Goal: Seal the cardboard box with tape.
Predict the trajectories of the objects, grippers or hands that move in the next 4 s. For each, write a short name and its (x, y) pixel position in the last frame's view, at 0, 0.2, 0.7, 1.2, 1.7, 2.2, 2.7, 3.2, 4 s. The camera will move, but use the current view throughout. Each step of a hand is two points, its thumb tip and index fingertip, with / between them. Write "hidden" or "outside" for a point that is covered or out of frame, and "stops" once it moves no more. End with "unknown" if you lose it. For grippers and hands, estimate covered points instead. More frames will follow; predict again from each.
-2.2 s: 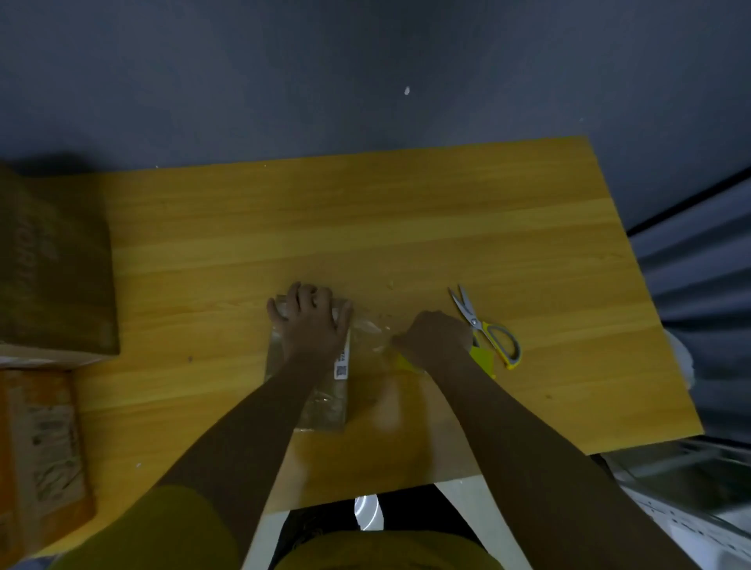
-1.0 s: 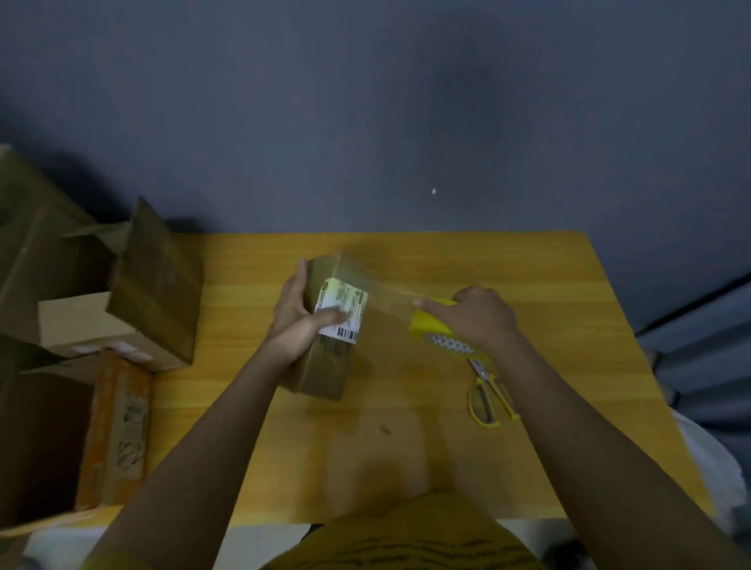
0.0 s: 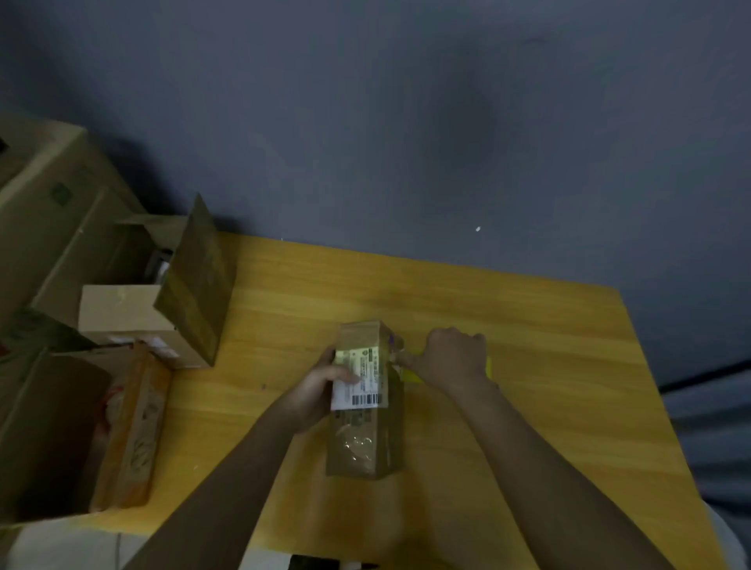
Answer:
small brown cardboard box: (366, 400) (359, 432) (332, 417) (300, 415) (299, 415) (282, 411) (303, 403) (340, 384) (357, 417)
yellow roll of packing tape: (446, 370) (432, 402) (400, 415) (356, 385) (324, 370) (329, 374) (408, 395) (430, 378) (410, 388)
left hand: (361, 386)/(361, 354) (360, 407)/(360, 394) (353, 376)/(308, 354) (304, 361)/(289, 354) (278, 358)/(275, 353) (336, 408)/(285, 353) (340, 405)/(296, 348) (366, 378)/(320, 322) (357, 384)/(360, 369)
right hand: (390, 348)/(438, 363) (377, 381)/(412, 398) (351, 382)/(382, 401) (350, 378)/(370, 393) (311, 338)/(334, 353) (310, 359)/(332, 368) (375, 376)/(408, 367) (406, 360)/(436, 352) (381, 367)/(412, 375)

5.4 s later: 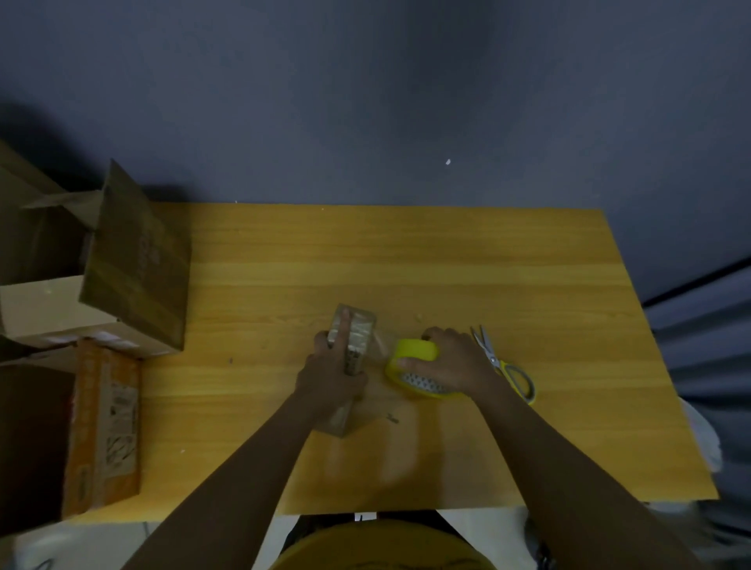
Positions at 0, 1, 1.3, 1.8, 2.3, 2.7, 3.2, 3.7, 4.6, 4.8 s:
small brown cardboard box: (347, 367) (359, 369) (364, 378) (364, 378) (364, 378) (364, 378) (364, 378) (364, 378) (364, 378) (362, 356)
yellow roll of packing tape: (422, 368) (422, 369) (424, 369) (425, 372) (428, 380) (427, 382) (428, 394) (422, 408) (431, 394) (428, 393)
yellow-handled scissors: (501, 365) (499, 364) (465, 310) (451, 326) (434, 331) (432, 328) (443, 330) (440, 336) (433, 335) (433, 341)
left hand: (367, 374)/(345, 307) (405, 372)/(392, 315) (417, 368)/(382, 366) (428, 368)/(425, 365) (435, 380)/(435, 380) (431, 382)/(433, 388) (431, 395)/(431, 404) (428, 409)/(418, 409) (421, 408)/(422, 397) (392, 368)/(363, 315)
right hand: (397, 363)/(419, 337) (493, 367)/(515, 368) (456, 321)/(468, 313) (450, 348)/(455, 314) (436, 350)/(438, 320) (432, 334)/(438, 309) (439, 352)/(452, 321) (434, 357)/(447, 327) (436, 339)/(437, 313) (435, 350)/(440, 324)

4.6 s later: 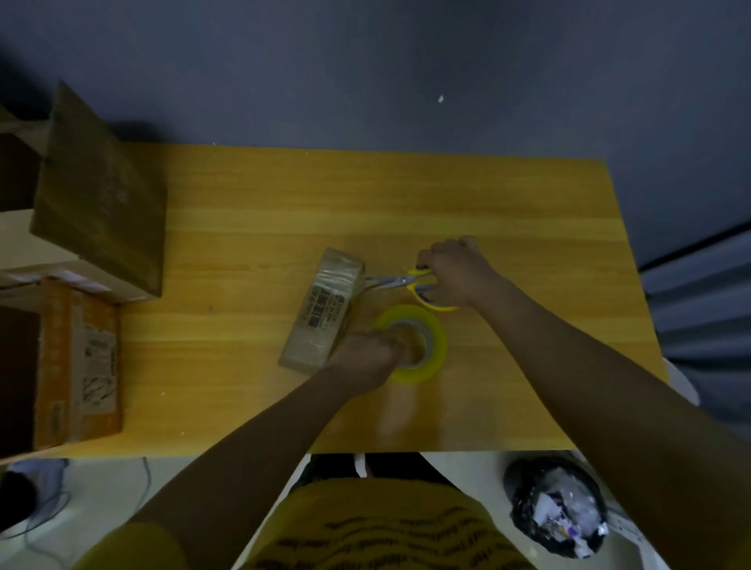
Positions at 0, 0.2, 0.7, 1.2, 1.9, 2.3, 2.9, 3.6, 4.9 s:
small brown cardboard box: (323, 310) (333, 298) (336, 304) (337, 303) (329, 303) (327, 304) (249, 315) stops
yellow roll of packing tape: (410, 343) (407, 342) (407, 342) (407, 342) (407, 342) (407, 342) (407, 342) (403, 341) (686, 7)
yellow-handled scissors: (413, 283) (414, 290) (470, 302) (469, 310) stops
left hand: (398, 355)/(400, 346) (370, 316)/(342, 261) (354, 320)/(336, 256) (351, 320)/(336, 255) (354, 322)/(335, 257) (346, 325)/(339, 255) (267, 304)/(261, 269) (355, 329)/(351, 294) outside
right hand: (416, 287)/(420, 262) (415, 298)/(422, 273) (466, 303)/(489, 299) (368, 279)/(374, 270) (361, 284)/(368, 271) (358, 284)/(345, 293) (269, 300)/(296, 283) (400, 380)/(392, 350) (620, 111)/(653, 41)

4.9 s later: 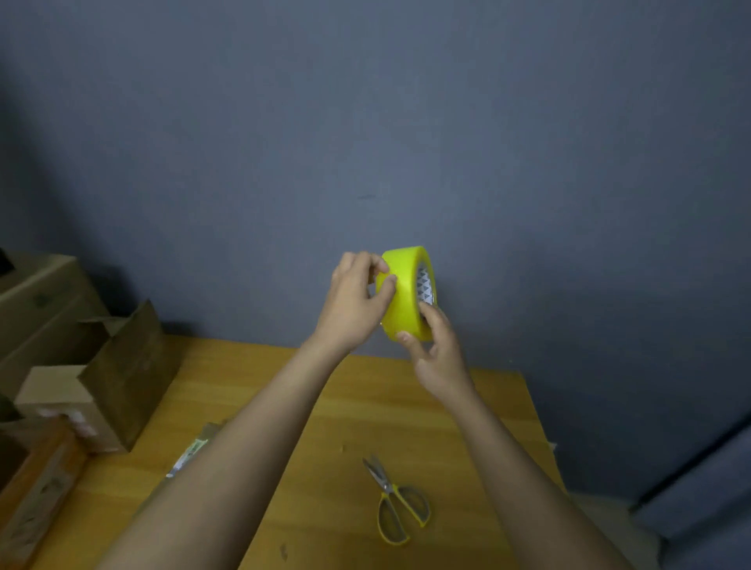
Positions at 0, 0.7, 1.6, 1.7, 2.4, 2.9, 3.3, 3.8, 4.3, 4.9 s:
yellow roll of packing tape: (406, 294) (395, 296) (369, 290) (364, 286) (349, 292) (346, 296) (346, 303) (345, 309) (345, 314) (350, 339)
left hand: (391, 276)/(387, 274) (383, 279)/(400, 279) (340, 280)/(352, 275) (320, 276)/(340, 272) (339, 279)/(343, 287) (330, 280)/(331, 286) (330, 286)/(327, 291) (331, 292)/(326, 296) (332, 298)/(329, 301) (339, 325)/(355, 355)
right hand: (401, 332)/(411, 304) (395, 332)/(393, 310) (427, 283)/(424, 280) (413, 300)/(421, 289) (349, 288)/(364, 249) (352, 294)/(373, 271) (353, 305)/(371, 278) (352, 314)/(371, 298) (375, 289)/(370, 290) (383, 286)/(377, 292)

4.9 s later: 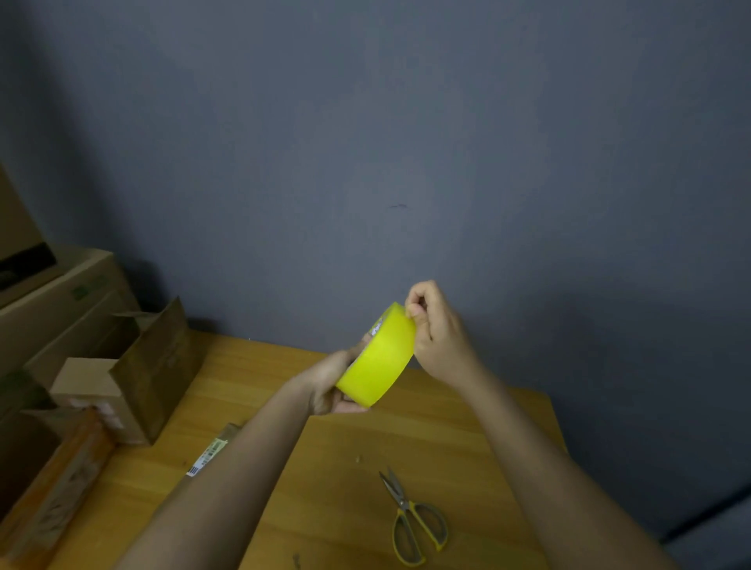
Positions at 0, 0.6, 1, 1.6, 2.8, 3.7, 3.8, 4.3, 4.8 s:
small brown cardboard box: (209, 457) (209, 457) (209, 457) (209, 457) (209, 457) (209, 457) (209, 457) (102, 431) (127, 437)
yellow roll of packing tape: (379, 355) (350, 437) (279, 515) (229, 487) (215, 503) (204, 490) (189, 491) (226, 501) (289, 537)
left hand: (367, 338)/(382, 370) (372, 418)/(361, 428) (296, 477)/(276, 477) (234, 439)/(223, 443) (161, 496)/(161, 497) (178, 504)/(198, 468) (186, 496)/(204, 465) (178, 490)/(194, 465) (187, 506)/(191, 486)
right hand: (417, 304)/(410, 309) (391, 379)/(381, 377) (299, 433)/(282, 431) (220, 515)/(253, 479) (182, 496)/(190, 469) (157, 504)/(173, 454) (157, 507)/(178, 455) (191, 517)/(228, 474) (245, 536)/(289, 525)

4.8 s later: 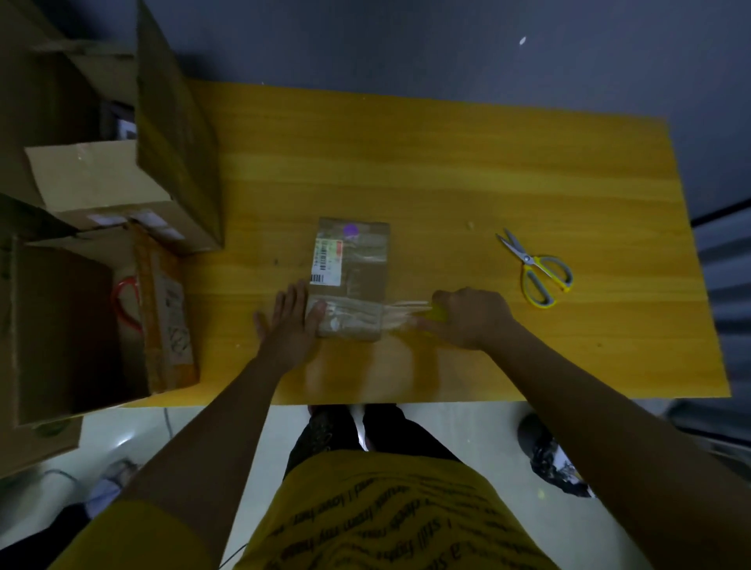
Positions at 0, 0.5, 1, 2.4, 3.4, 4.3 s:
small brown cardboard box: (349, 279) (350, 276) (350, 273) (358, 270) (345, 270) (318, 264)
yellow roll of packing tape: (452, 311) (475, 315) (469, 313) (411, 306) (456, 303) (404, 302)
left hand: (323, 303)/(301, 281) (337, 312)/(345, 265) (380, 293)/(346, 274) (361, 330)/(349, 270) (350, 336)/(342, 247) (301, 307)/(284, 250)
right hand: (411, 320)/(436, 300) (416, 302)/(427, 298) (412, 302)/(418, 292) (397, 320)/(392, 267) (440, 307)/(435, 278) (356, 307)/(344, 285)

